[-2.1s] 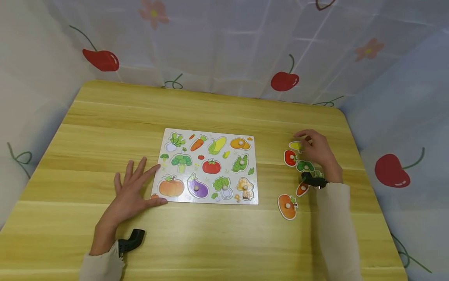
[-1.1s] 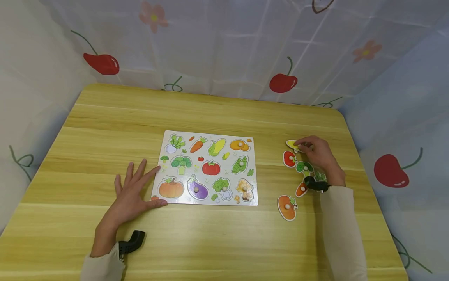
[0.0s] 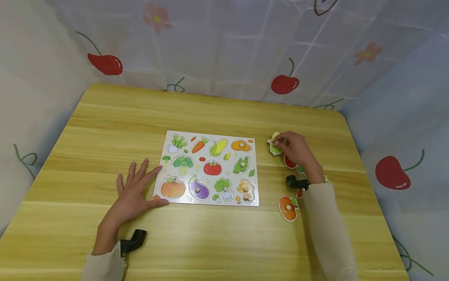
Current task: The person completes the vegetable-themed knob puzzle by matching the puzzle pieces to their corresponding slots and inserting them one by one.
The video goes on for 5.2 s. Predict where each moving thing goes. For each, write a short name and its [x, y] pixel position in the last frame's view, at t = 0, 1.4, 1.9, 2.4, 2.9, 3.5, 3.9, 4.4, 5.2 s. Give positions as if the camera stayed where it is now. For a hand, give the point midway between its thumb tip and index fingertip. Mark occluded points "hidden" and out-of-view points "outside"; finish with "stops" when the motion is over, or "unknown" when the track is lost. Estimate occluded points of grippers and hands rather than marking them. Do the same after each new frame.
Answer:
yellow corn puzzle piece: [276, 144] [224, 146] [216, 148] stops
red tomato puzzle piece: [290, 162] [290, 162] [290, 162] [290, 162] [290, 162] [290, 162] [290, 162] [287, 162] [267, 155]
right hand: [276, 144] [228, 145] [217, 147] [218, 148] [232, 147] [266, 146] [285, 153] [289, 162] [268, 155]

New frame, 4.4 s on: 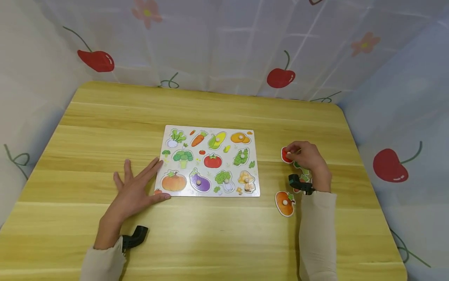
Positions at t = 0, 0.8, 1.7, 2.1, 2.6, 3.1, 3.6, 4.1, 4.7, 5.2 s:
red tomato puzzle piece: [287, 155] [266, 148] [227, 149] [220, 151] [218, 154] [212, 159] stops
right hand: [289, 154] [268, 147] [229, 150] [221, 153] [220, 155] [214, 158] [211, 162] [213, 160] [250, 150] [277, 152]

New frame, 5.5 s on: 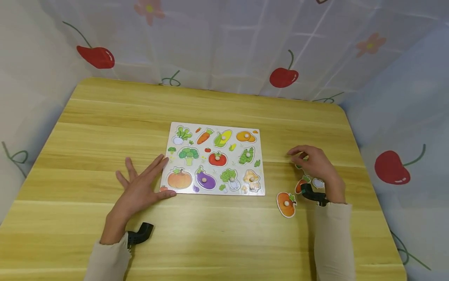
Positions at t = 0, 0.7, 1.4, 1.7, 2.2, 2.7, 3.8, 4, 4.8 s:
green broccoli puzzle piece: [302, 165] [303, 165] [303, 164] [301, 160] [286, 156] [273, 153] [236, 149] [227, 151] [199, 153]
right hand: [293, 157] [307, 165] [307, 164] [304, 160] [289, 156] [276, 154] [237, 151] [229, 152] [202, 153]

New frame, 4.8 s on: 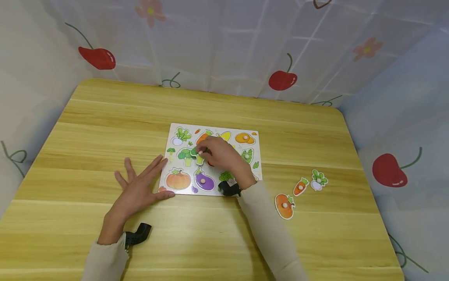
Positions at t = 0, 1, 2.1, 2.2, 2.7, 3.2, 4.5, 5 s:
green broccoli puzzle piece: [199, 154] [186, 156] stops
right hand: [201, 154] [187, 157] [230, 150] [238, 150] [271, 154] [298, 168] [317, 182] [320, 181]

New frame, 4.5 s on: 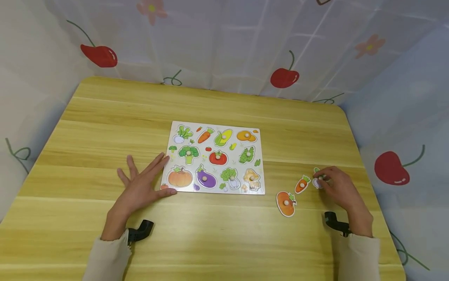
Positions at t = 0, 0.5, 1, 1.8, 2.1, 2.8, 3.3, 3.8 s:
white radish puzzle piece: [319, 180] [320, 179] [318, 177] [287, 161] [272, 156] [242, 145] [224, 141] [201, 134]
right hand: [318, 180] [322, 179] [320, 177] [290, 161] [275, 155] [244, 146] [227, 141] [203, 134]

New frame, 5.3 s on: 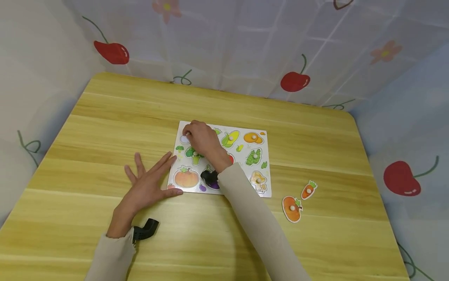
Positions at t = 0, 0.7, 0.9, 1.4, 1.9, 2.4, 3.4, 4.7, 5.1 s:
orange carrot puzzle piece: [309, 190] [309, 190] [309, 190] [309, 190] [309, 190] [309, 190] [309, 191] [287, 172] [275, 164]
right hand: [187, 135] [188, 132] [193, 132] [224, 145] [269, 152] [293, 172] [311, 194] [288, 173] [276, 165]

